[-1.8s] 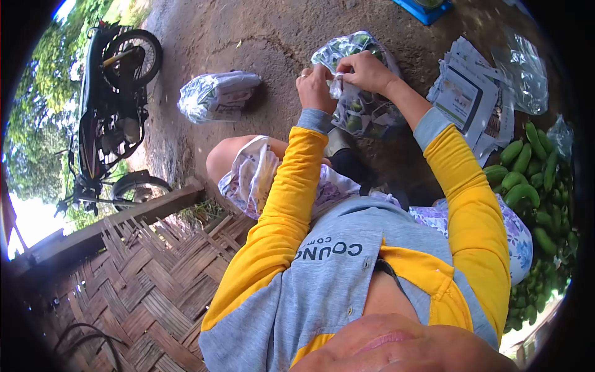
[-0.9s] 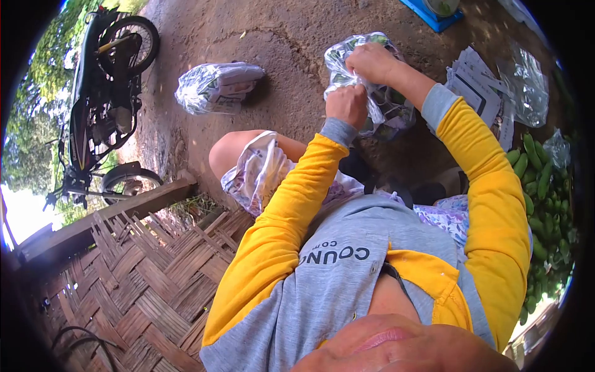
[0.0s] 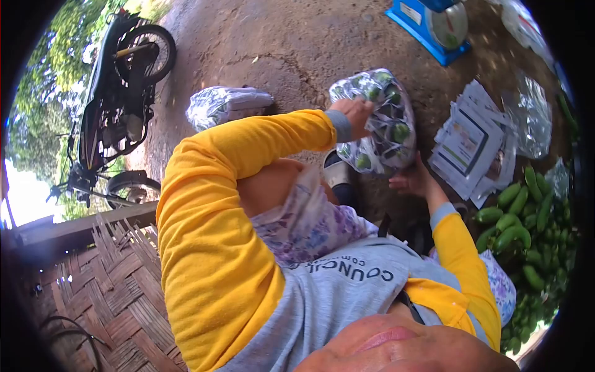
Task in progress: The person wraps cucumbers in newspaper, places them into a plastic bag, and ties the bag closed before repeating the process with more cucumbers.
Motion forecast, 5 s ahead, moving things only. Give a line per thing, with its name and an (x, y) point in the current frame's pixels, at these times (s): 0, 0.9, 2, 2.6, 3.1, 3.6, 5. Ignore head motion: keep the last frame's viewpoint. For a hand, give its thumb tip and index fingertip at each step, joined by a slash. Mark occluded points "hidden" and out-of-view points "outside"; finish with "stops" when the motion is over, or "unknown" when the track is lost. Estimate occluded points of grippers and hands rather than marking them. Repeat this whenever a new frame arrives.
filled plastic bag of wrapped cucumbers: (374, 121) (242, 54) (228, 64) stops
clear plastic bag: (528, 116) (528, 116) (528, 120) (537, 143) (505, 121) (463, 113) (504, 79)
left hand: (369, 135)/(365, 111) (216, 41)/(208, 51) (416, 111)/(428, 91) (546, 119)/(527, 83) (501, 48)/(490, 53) outside (392, 17)/(408, 30)
right hand: (419, 151)/(394, 171) (418, 61)/(415, 65) (526, 132)/(527, 133) unknown

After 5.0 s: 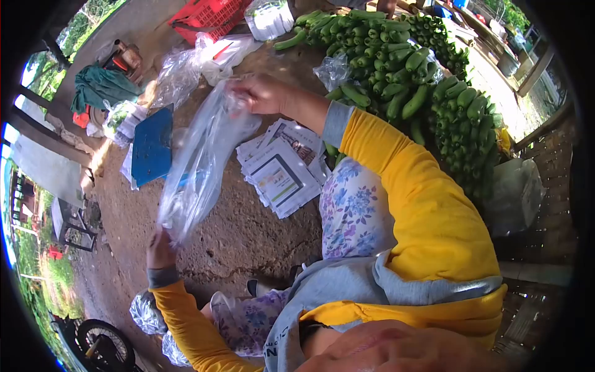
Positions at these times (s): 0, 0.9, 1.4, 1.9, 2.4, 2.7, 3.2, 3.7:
clear plastic bag: (205, 158) (175, 205) (182, 190) (192, 170) (186, 177) (181, 201) (192, 213) (181, 225)
left hand: (150, 227)/(159, 221) (134, 241)/(134, 233) (138, 243)/(138, 233) (169, 240)/(173, 227) (147, 249)/(138, 230) (158, 249)/(148, 242) (167, 255)/(156, 248) (193, 277)/(189, 276)
right hand: (227, 85)/(218, 90) (204, 181)/(193, 173) (206, 125)/(202, 125) (210, 106)/(209, 108) (217, 104)/(212, 106) (201, 158)/(195, 164) (211, 172)/(212, 173) (216, 172)/(209, 171)

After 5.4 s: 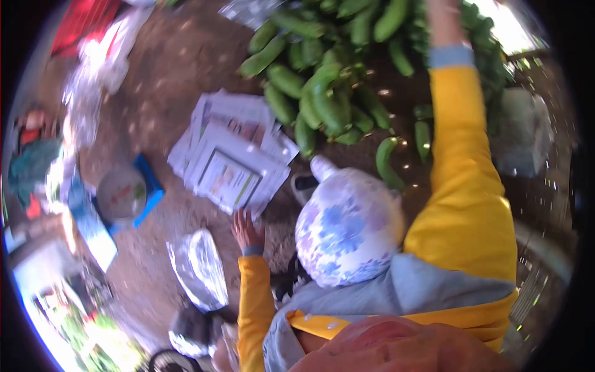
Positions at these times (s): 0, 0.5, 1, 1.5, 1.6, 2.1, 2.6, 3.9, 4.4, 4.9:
clear plastic bag: (199, 270) (199, 270) (199, 270) (199, 270) (199, 270) (199, 270) (199, 270) (199, 270) (197, 268) (176, 262)
green cucumber: hidden (232, 136) (231, 174) (239, 179) (239, 179) (239, 182) (240, 178) (194, 229) (231, 258) (191, 248)
newspaper sheet with framed advert: (232, 177) (232, 177) (232, 177) (232, 177) (223, 171) (223, 172) (220, 174) (200, 222) (233, 253) (193, 244)

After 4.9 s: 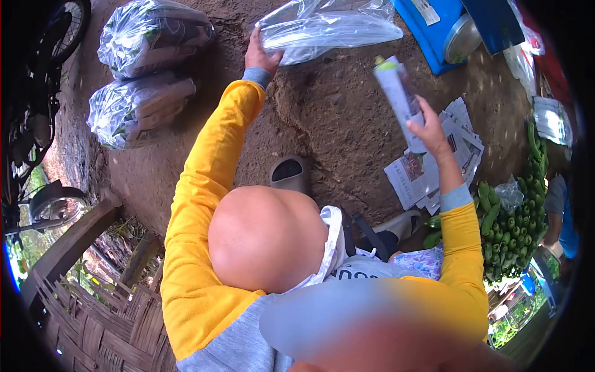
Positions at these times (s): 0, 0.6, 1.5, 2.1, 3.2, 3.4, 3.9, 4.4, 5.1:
clear plastic bag: (327, 30) (339, 50) (338, 37) (322, 34) stops
green cucumber: (402, 104) (326, 104) (330, 101) stops
newspaper sheet with framed advert: (403, 108) (325, 102) (330, 97) stops
green cucumber: hidden hidden hidden hidden (440, 183) (439, 188) (438, 188) (448, 175) (450, 145)
printed newspaper sheet: (423, 169) (423, 169) (423, 169) (423, 169) (423, 169) (423, 169) (434, 164) (438, 164) (440, 139)
left hand: (281, 51)/(258, 27) (290, 74)/(295, 50) (345, 97)/(373, 63) (411, 195)/(430, 189) (412, 185)/(414, 184) (415, 186)/(416, 184) (429, 186)/(432, 182) (440, 158)/(437, 154) (467, 151)/(459, 139)
right hand: (407, 121)/(410, 95) (325, 109)/(334, 83) (528, 240)/(531, 230) (501, 276)/(494, 279) (438, 195)/(449, 189) (424, 211)/(427, 206) (430, 207)/(432, 205) (447, 184)/(452, 179) (452, 187)/(464, 169)

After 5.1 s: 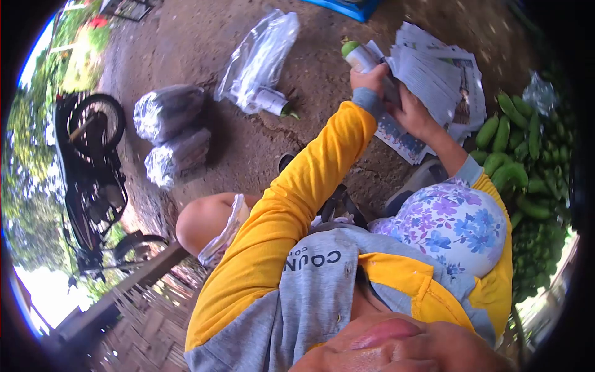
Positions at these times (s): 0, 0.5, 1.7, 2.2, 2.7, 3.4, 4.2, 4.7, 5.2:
green cucumber: (370, 71) (327, 83) (281, 88) stops
printed newspaper sheet: (373, 73) (334, 82) (278, 85) stops
green cucumber: hidden hidden hidden hidden (562, 212) (558, 207) (531, 223) (518, 234) (519, 214)
left hand: (383, 63)/(376, 60) (277, 88)/(263, 69) (266, 87)/(255, 52) (392, 124)/(411, 106) (384, 141)/(403, 125) (385, 135)/(403, 121) (385, 139)/(405, 120) (386, 139)/(406, 119) (398, 132)/(407, 118)
right hand: (385, 103)/(393, 80) (331, 94)/(329, 77) (452, 79)/(450, 63) (573, 195)/(567, 199) (555, 201)/(550, 218) (553, 208)/(548, 206) (518, 231)/(517, 224) (508, 222)/(506, 230) (560, 199)/(559, 203)

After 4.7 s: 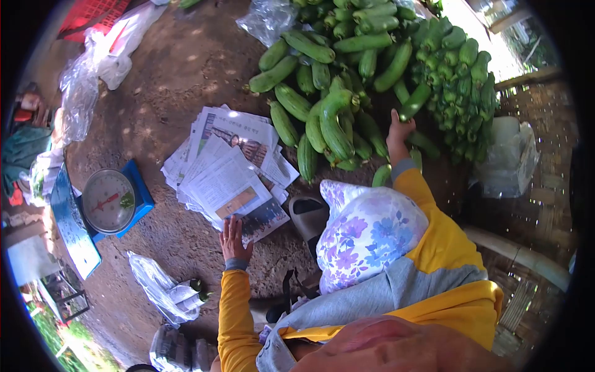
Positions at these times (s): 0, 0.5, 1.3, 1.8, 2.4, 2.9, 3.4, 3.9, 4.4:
green cucumber: (415, 100) (388, 102) hidden hidden hidden hidden hidden hidden hidden
green cucumber: (363, 43) (356, 41) (319, 70) (222, 207) (227, 221) (227, 223) (224, 223) (219, 219) (214, 216)
printed newspaper sheet: (226, 186) (226, 186) (226, 186) (226, 186) (226, 186) (226, 186) (231, 195) (236, 193) (233, 208)
left hand: (251, 243)/(239, 220) (247, 233)/(237, 220) (252, 235)/(237, 213) (254, 243)/(242, 224) (253, 245)/(251, 242) (249, 240)/(247, 236) (238, 241)/(234, 234) (222, 217)/(219, 213) (229, 218)/(233, 213)
right hand: (397, 110)/(405, 114) (387, 26)/(392, 27) (368, 84)/(348, 74) (254, 194)/(233, 184) (263, 214)/(243, 217) (270, 228)/(256, 224) (262, 216)/(263, 213) (249, 227)/(241, 223) (238, 215)/(227, 205)

